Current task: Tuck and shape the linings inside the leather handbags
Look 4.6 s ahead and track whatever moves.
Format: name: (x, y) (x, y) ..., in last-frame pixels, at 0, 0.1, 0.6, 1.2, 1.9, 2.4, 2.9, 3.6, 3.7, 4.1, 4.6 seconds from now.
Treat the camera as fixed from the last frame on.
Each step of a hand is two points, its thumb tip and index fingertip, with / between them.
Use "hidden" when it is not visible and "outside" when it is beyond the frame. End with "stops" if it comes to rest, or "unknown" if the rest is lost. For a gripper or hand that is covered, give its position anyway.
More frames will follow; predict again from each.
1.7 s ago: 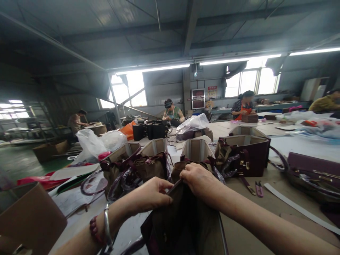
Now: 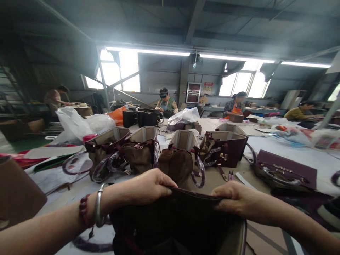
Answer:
burgundy and olive leather handbag: (180, 227) (183, 228) (184, 231) (184, 223) (185, 222) (189, 223) (185, 224) (205, 225) (207, 224) (218, 222) (222, 215)
left hand: (172, 196)/(181, 201) (176, 198)/(184, 204) (180, 201)/(190, 202) (175, 195)/(187, 195) (190, 193)/(195, 196) (190, 189)/(193, 196) (200, 197)/(204, 198) (222, 190)/(219, 196) (221, 187)/(216, 195) (232, 185)/(223, 192) (233, 180)/(222, 185)
right hand: (216, 208)/(221, 217) (218, 209)/(223, 217) (214, 214)/(201, 196) (198, 195)/(194, 198) (198, 191)/(194, 197) (207, 201)/(204, 199) (208, 195)/(209, 203) (241, 209)/(236, 213) (243, 209)/(239, 215) (254, 216)/(251, 218) (256, 202)/(260, 210)

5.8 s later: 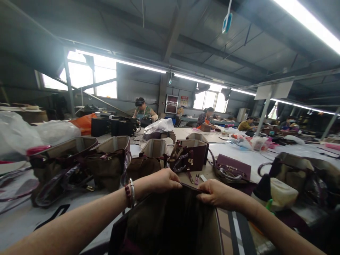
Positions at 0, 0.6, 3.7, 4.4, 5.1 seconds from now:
burgundy and olive leather handbag: (170, 224) (163, 234) (191, 223) (193, 219) (195, 215)
left hand: (181, 187)/(178, 192) (177, 187)/(175, 192) (183, 171)/(174, 182) (184, 173)/(175, 183) (182, 180)/(178, 188)
right hand: (198, 200)/(204, 203) (190, 196)/(198, 201) (176, 202)/(171, 201) (177, 203)/(171, 201) (185, 184)/(181, 188)

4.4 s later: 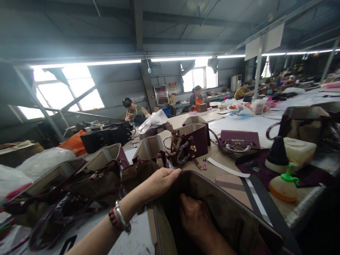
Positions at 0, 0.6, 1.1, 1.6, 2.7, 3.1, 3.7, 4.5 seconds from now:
burgundy and olive leather handbag: (207, 221) (207, 218) (209, 217) (209, 216) (209, 219) (199, 222) (200, 218) (195, 204)
left hand: (182, 170)/(175, 185) (182, 180)/(180, 190) (182, 178)/(186, 183) (185, 175)/(184, 185) (180, 181)/(181, 185) (179, 184)/(178, 187) (171, 189)/(174, 188) (173, 177)/(176, 182)
right hand: (186, 204)/(178, 204) (188, 182)/(185, 186) (187, 187)/(184, 192) (188, 187)/(184, 190) (191, 212)/(187, 202) (213, 206)/(216, 204) (181, 182)/(174, 183) (176, 177)/(180, 180)

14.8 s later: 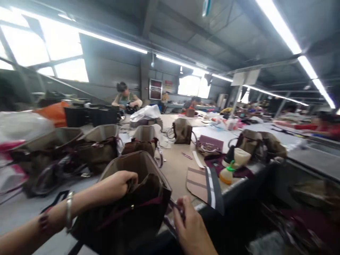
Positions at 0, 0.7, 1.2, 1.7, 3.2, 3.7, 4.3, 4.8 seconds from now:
burgundy handbag with gold clasp: (127, 205) (132, 202) (147, 197) (157, 199) (177, 207) (180, 206) (183, 205) (185, 208)
left hand: (137, 181)/(136, 184) (139, 175)/(146, 174) (154, 169)/(155, 171) (171, 177)/(164, 177) (192, 187)/(189, 190) unknown
right hand: (174, 206)/(172, 207) (162, 187)/(162, 181) (169, 180)/(168, 181) (175, 183)/(174, 183) (202, 204)/(199, 215) unknown

